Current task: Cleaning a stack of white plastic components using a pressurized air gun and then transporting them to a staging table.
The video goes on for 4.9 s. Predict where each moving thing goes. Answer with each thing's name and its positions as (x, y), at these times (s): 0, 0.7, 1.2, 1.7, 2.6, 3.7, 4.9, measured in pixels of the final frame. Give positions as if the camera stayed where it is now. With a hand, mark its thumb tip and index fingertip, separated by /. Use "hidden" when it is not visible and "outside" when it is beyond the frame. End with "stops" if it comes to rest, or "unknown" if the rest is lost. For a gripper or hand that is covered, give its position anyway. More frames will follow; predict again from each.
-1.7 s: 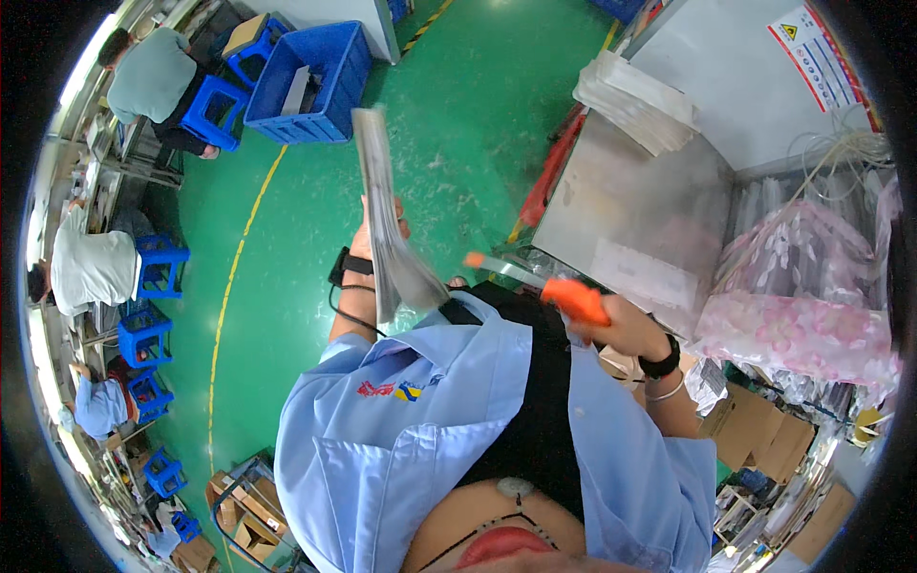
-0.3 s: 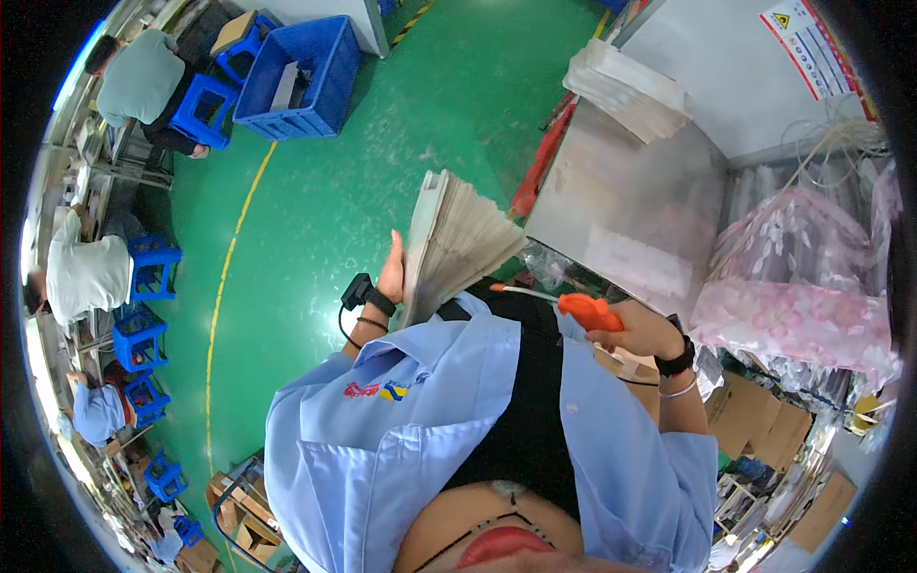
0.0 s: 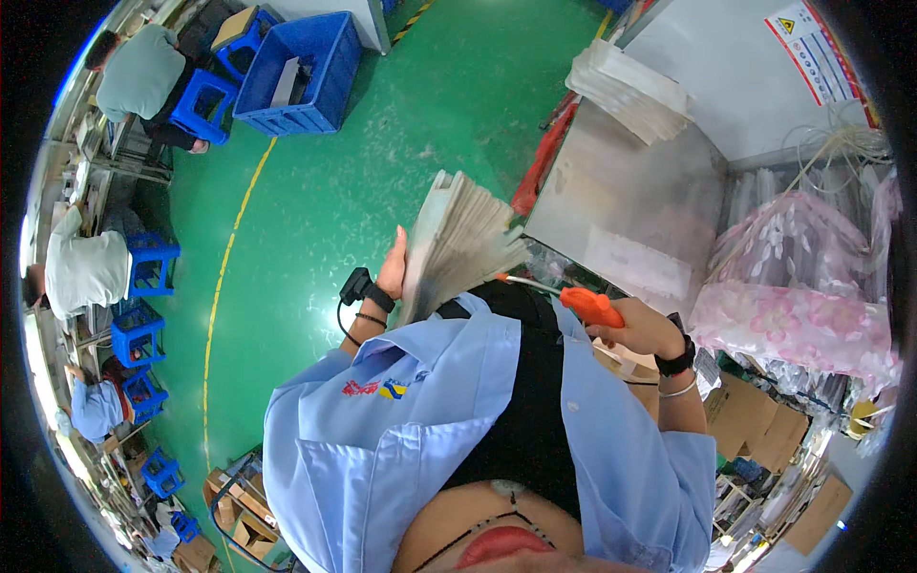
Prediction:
bundle of white plastic sheets: (449, 251) (446, 272) (442, 244) (419, 217) (426, 244) hidden (427, 243)
orange air gun: (587, 307) (614, 314) (628, 306) (620, 295) (573, 275) (575, 299) (564, 288)
left hand: (396, 228)/(434, 241) (453, 255)/(453, 259) (460, 274)/(431, 248) (432, 236)/(403, 216) (384, 231)/(420, 236) unknown
right hand: (589, 334)/(596, 331) (607, 350)/(601, 329) (611, 346)/(609, 326) (605, 333)/(604, 312) (575, 318)/(590, 318) (575, 329)/(591, 329) (566, 321)/(584, 324)

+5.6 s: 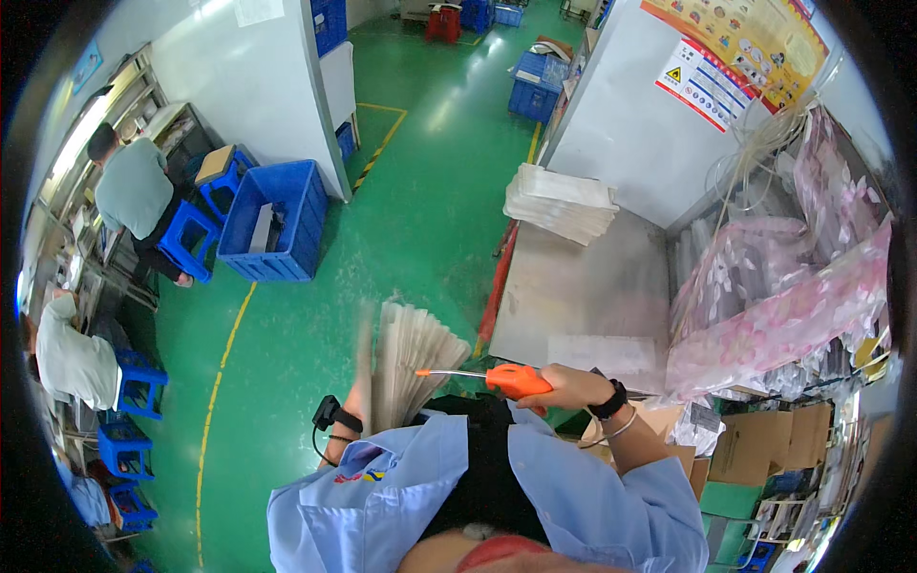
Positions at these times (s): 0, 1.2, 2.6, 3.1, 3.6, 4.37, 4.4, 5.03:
bundle of white plastic sheets: (400, 375) (366, 372) (365, 245) (445, 199) (572, 193) stops
orange air gun: (516, 380) (529, 389) (459, 306) (565, 299) (637, 264) stops
left hand: (358, 356)/(398, 360) (333, 367)/(365, 364) (347, 226)/(365, 242) (447, 185)/(451, 195) (586, 192)/(582, 195) (496, 242)/(490, 246) (496, 242)/(490, 246) (512, 215)/(509, 227)
right hand: (524, 406)/(545, 407) (521, 413)/(537, 410) (446, 277)/(463, 297) (558, 263)/(560, 277) (628, 259)/(635, 258) (527, 236)/(530, 239) (526, 235)/(528, 237) (554, 226)/(560, 232)

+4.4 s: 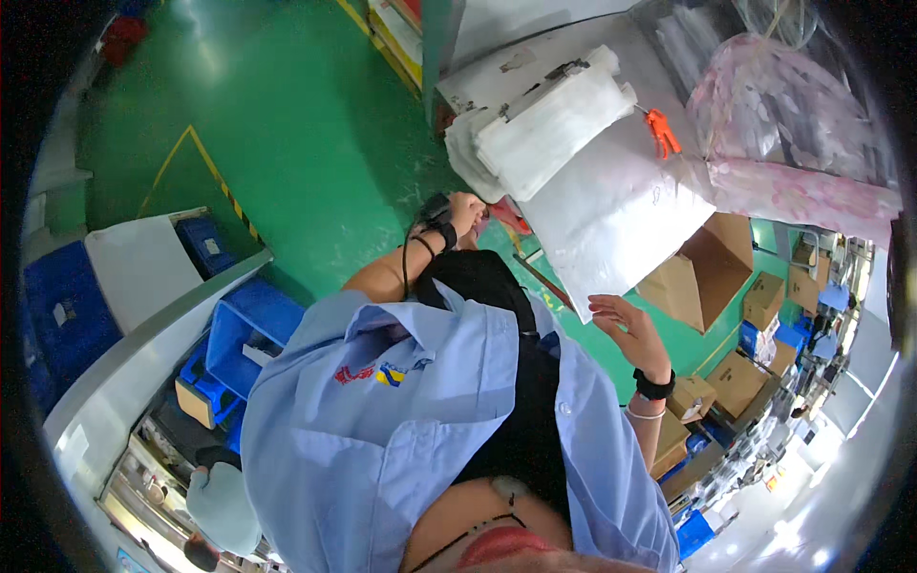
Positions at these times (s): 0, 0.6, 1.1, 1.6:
left hand: (482, 205)/(480, 213) (507, 214)/(503, 209) (445, 203)/(440, 210) (431, 174)/(428, 174)
right hand: (600, 320)/(593, 301) (607, 252)/(607, 234) (613, 266)/(612, 252) (625, 99)/(616, 103)

